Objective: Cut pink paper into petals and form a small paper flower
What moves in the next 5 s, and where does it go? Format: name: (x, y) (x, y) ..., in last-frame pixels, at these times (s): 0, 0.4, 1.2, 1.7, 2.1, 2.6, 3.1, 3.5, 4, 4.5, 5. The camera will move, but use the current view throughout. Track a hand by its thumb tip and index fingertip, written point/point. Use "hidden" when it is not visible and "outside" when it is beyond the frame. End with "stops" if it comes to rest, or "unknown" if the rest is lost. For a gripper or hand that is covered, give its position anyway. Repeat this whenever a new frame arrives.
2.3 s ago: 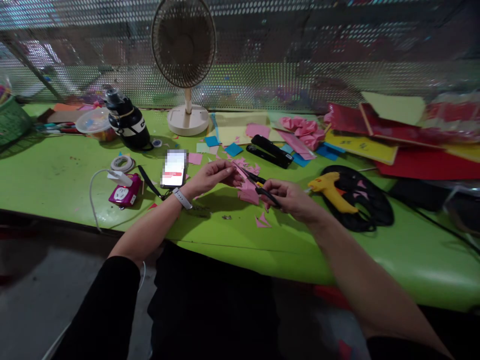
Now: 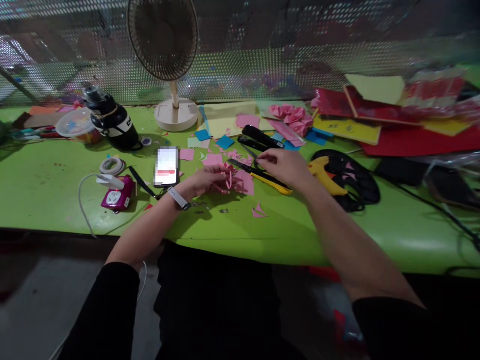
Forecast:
small pink paper flower: (227, 181) (226, 186) (225, 168) stops
narrow pink paper strip: (230, 178) (231, 188) (241, 208) (241, 208) (241, 208) (241, 208) (241, 208) (241, 207) (244, 176) stops
left hand: (228, 177)/(233, 175) (233, 185)/(238, 181) (223, 173)/(220, 173) (222, 177)/(219, 179) (222, 172)/(220, 175) (227, 187)/(234, 184) (235, 203)/(234, 203) (231, 209)/(231, 207) (240, 184)/(235, 183) (241, 183)/(235, 183) (244, 184)/(242, 181)
right hand: (254, 166)/(255, 166) (231, 183)/(237, 185) (238, 187)/(245, 190) (241, 190)/(242, 192) (244, 212)/(243, 212) (249, 192)/(250, 192) (246, 191)/(243, 190) (246, 191)/(244, 191) (247, 171)/(249, 173) (241, 172)/(245, 164) (244, 167)/(250, 160)

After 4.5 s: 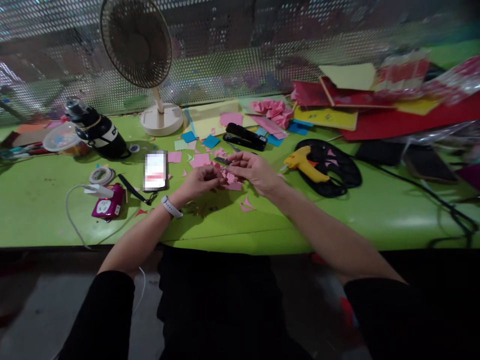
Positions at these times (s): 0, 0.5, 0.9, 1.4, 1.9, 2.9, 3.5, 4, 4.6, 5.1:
thin wooden stick: hidden hidden hidden hidden hidden hidden hidden hidden (267, 149) (257, 152)
right hand: (223, 170)/(228, 162) (225, 165)/(232, 158) (228, 161)/(235, 156) (228, 160)/(236, 155) (258, 130)/(262, 132) (284, 137)/(288, 134) (283, 133)/(287, 132) (279, 136)/(282, 131) (269, 146)/(270, 151) (233, 179)/(234, 184)

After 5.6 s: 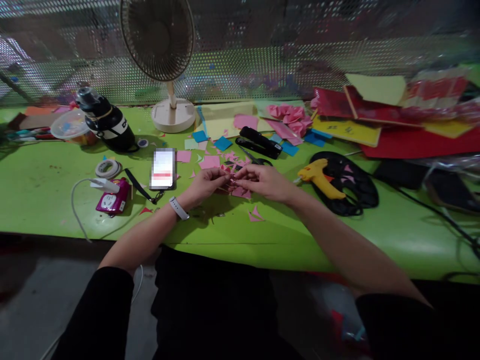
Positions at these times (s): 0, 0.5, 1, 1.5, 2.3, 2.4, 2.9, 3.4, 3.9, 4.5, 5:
thin wooden stick: (259, 162) (246, 166) hidden hidden hidden hidden hidden (249, 167) stops
left hand: (232, 177)/(230, 181) (233, 178)/(233, 180) (232, 178)/(235, 179) (232, 180)/(234, 179) (233, 181)/(233, 165) (233, 183)/(234, 165) (236, 182)/(239, 181) (230, 173)/(232, 175) (230, 173)/(231, 176) (236, 178)/(235, 179) (236, 179)/(234, 181)
right hand: (233, 184)/(234, 182) (233, 172)/(236, 171) (241, 164)/(243, 163) (236, 170)/(238, 170) (237, 176)/(239, 174) (235, 180)/(236, 178) (243, 168)/(245, 166) (240, 175)/(239, 175) (239, 176)/(238, 177) (236, 179)/(238, 182) (236, 182)/(234, 184)

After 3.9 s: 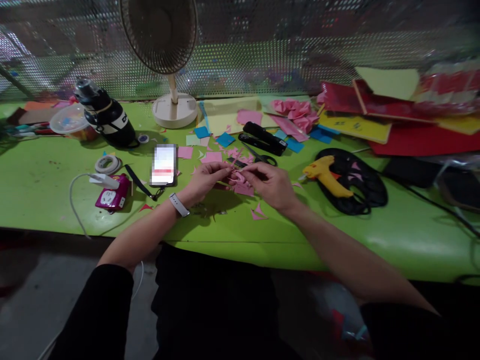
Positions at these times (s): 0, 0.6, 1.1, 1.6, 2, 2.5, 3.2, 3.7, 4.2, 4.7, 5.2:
narrow pink paper strip: (238, 173) (240, 173) (240, 173) (241, 177) (240, 174) (242, 176) (242, 175) (241, 174) (239, 176) (254, 174) (241, 178)
thin wooden stick: (253, 162) (255, 162) (255, 161) (259, 157) (249, 164) (257, 158) (251, 165) (244, 167) (241, 167) (259, 171) (256, 167)
left hand: (232, 169)/(234, 172) (239, 175)/(237, 175) (239, 175)/(237, 178) (242, 178)/(241, 178) (241, 174)/(233, 178) (241, 176)/(235, 177) (241, 178)/(236, 177) (240, 178)/(234, 177) (241, 177)/(233, 178) (236, 178)/(227, 178) (235, 180)/(234, 174)
right hand: (242, 172)/(241, 174) (239, 176)/(240, 179) (239, 179)/(237, 180) (239, 185)/(238, 186) (234, 183)/(233, 182) (235, 183)/(233, 185) (237, 182)/(234, 185) (236, 182)/(234, 186) (235, 185)/(233, 185) (253, 179)/(258, 182) (242, 193)/(244, 194)

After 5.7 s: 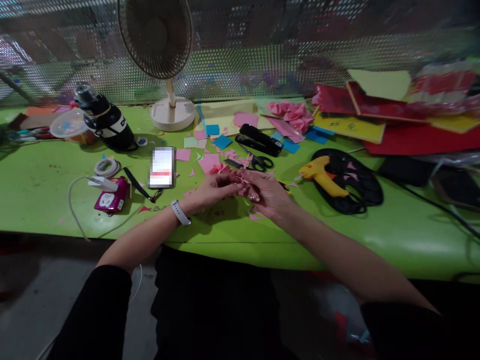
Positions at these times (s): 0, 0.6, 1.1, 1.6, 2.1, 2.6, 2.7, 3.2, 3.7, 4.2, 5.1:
narrow pink paper strip: (241, 179) (242, 172) (236, 167) (234, 171) (237, 173) (238, 173) (237, 173) stops
left hand: (244, 186)/(243, 187) (239, 182)/(237, 181) (229, 169)/(229, 173) (233, 173)/(233, 172) (235, 176)/(234, 175) stops
right hand: (241, 170)/(236, 176) (244, 167)/(241, 168) (244, 166)/(242, 167) (236, 175)/(232, 176) (235, 178)/(231, 181) (235, 180)/(229, 181) (235, 181)/(229, 182) (234, 183)/(232, 187) (232, 183)/(229, 183) stops

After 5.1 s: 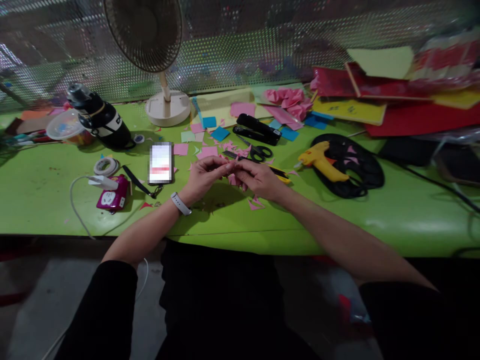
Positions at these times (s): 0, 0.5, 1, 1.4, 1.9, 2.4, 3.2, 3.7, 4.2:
narrow pink paper strip: (232, 165) (233, 165) (234, 164) (233, 166) (221, 189) (211, 208) (209, 211) (227, 185) (232, 188)
thin wooden stick: hidden hidden hidden hidden hidden hidden hidden (238, 159) (251, 155)
left hand: (235, 167)/(229, 168) (235, 168)/(230, 167) (234, 166)/(230, 166) (235, 166)/(230, 167) (215, 148)/(215, 149) (220, 158)/(219, 160) (204, 206)/(207, 208) (223, 195)/(221, 190) (226, 194)/(224, 189)
right hand: (231, 172)/(228, 175) (233, 172)/(228, 176) (232, 173)/(229, 176) (230, 175)/(232, 176) (232, 180)/(234, 182) (234, 187)/(232, 187) (233, 180)/(233, 182) (234, 168)/(237, 171) (231, 177)/(235, 178)

